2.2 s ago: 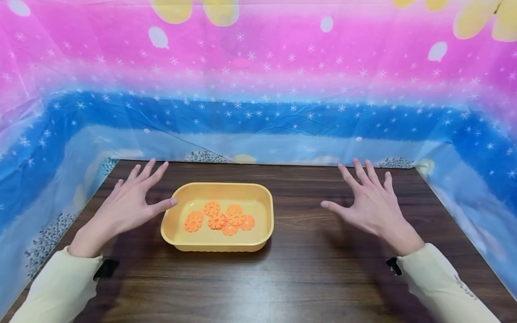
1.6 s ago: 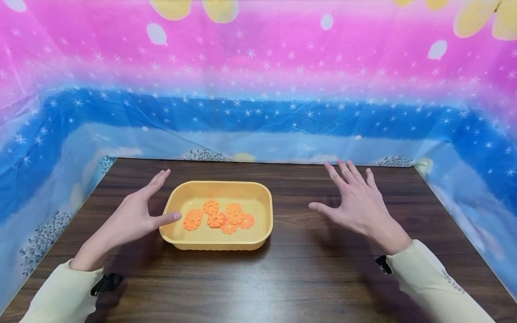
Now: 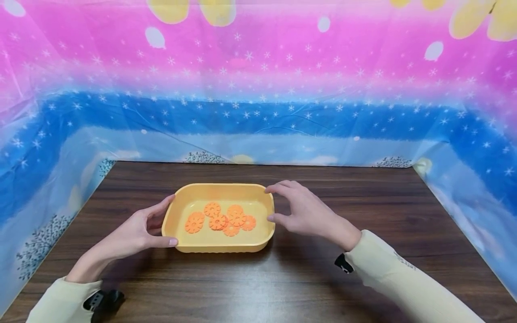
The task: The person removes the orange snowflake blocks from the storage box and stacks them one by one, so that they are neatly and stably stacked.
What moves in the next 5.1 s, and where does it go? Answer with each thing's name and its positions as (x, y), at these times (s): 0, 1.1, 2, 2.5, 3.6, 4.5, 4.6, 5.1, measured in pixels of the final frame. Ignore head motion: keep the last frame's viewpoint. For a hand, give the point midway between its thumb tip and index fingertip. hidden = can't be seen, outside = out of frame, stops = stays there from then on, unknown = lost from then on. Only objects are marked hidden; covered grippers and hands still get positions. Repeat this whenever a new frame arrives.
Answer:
right hand: (261, 203) (220, 217) (216, 221) stops

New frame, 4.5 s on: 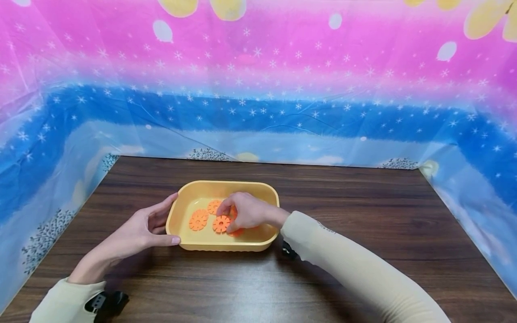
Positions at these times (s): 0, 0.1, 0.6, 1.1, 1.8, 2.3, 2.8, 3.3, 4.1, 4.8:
orange snowflake block: (222, 224) (222, 224) (222, 223) (225, 225) (228, 215) (257, 202) (292, 199) (315, 205) (324, 210) (324, 211)
right hand: (220, 222) (220, 222) (220, 220) (223, 221) (225, 212) (254, 201) (287, 198) (309, 203) (317, 208) (317, 209)

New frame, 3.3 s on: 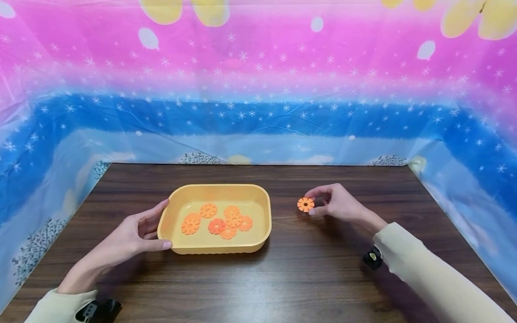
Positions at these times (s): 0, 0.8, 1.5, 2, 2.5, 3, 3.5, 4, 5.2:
orange snowflake block: (305, 205) (315, 209) stops
right hand: (300, 202) (309, 207) (309, 209) (309, 208) (309, 206) (294, 204) (270, 206) (248, 208) (220, 216)

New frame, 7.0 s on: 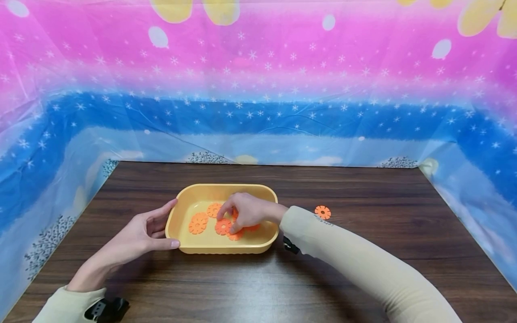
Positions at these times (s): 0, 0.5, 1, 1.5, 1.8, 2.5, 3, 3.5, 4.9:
dark orange snowflake block: (224, 227) (225, 228) (225, 224) (225, 225) (224, 225) (220, 226) (220, 226) (225, 224) (252, 212)
right hand: (222, 224) (223, 223) (224, 222) (224, 221) (223, 222) (219, 223) (220, 222) (223, 221) (249, 210)

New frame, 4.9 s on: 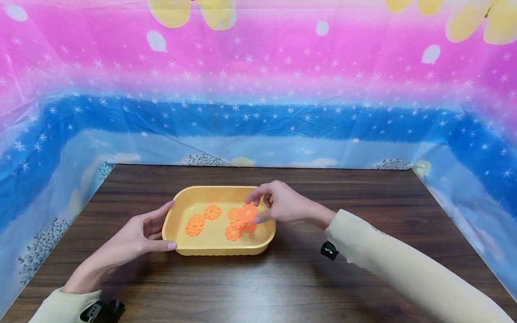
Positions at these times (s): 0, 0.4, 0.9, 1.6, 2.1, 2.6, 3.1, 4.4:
dark orange snowflake block: (248, 213) (261, 209) (275, 205) (299, 205) (315, 209) (319, 211) stops
right hand: (245, 211) (257, 208) (271, 205) (295, 204) (310, 207) (314, 209) stops

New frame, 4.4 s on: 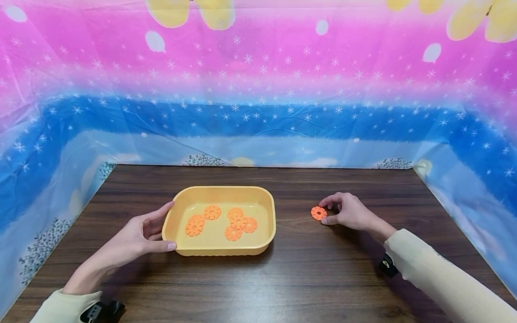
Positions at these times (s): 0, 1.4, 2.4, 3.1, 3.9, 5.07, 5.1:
right hand: (313, 211) (314, 212) (294, 206) (285, 206) (271, 203) (239, 213) (239, 214)

